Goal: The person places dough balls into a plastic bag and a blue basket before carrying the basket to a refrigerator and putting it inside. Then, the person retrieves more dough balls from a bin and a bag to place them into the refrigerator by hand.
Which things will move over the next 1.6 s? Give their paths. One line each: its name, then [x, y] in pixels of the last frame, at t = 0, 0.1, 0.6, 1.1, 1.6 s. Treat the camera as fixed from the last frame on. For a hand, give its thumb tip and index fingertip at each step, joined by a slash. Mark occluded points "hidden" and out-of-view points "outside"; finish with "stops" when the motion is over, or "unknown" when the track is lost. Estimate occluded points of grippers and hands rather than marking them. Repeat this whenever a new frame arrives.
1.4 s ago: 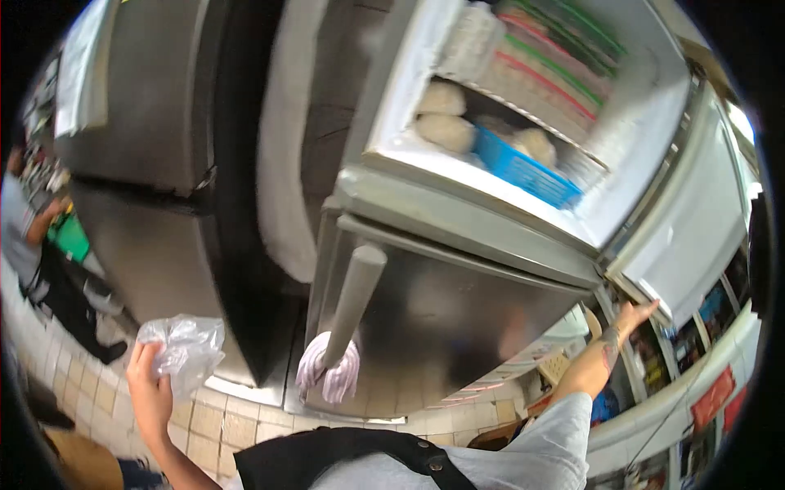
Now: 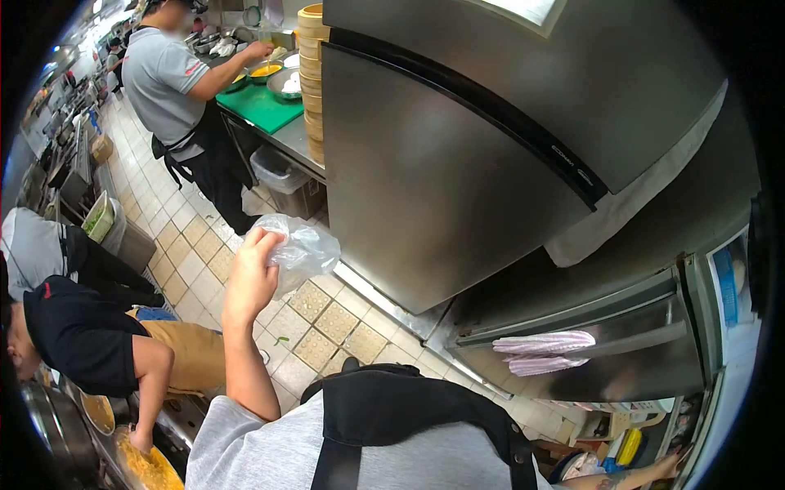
clear plastic bag: [298, 251] [296, 250] [306, 257] [379, 268] [270, 263]
steel freezer door with white lining: hidden [694, 455] [728, 309] [710, 281] [710, 281]
left hand: [270, 263]/[281, 239] [265, 263]/[275, 238] [276, 278]/[282, 251] [339, 300]/[344, 287] [270, 276]/[269, 264]
right hand: [677, 451]/[684, 452] [680, 448]/[687, 449] [712, 349]/[724, 336] [486, 309]/[513, 241] [279, 266]/[272, 259]

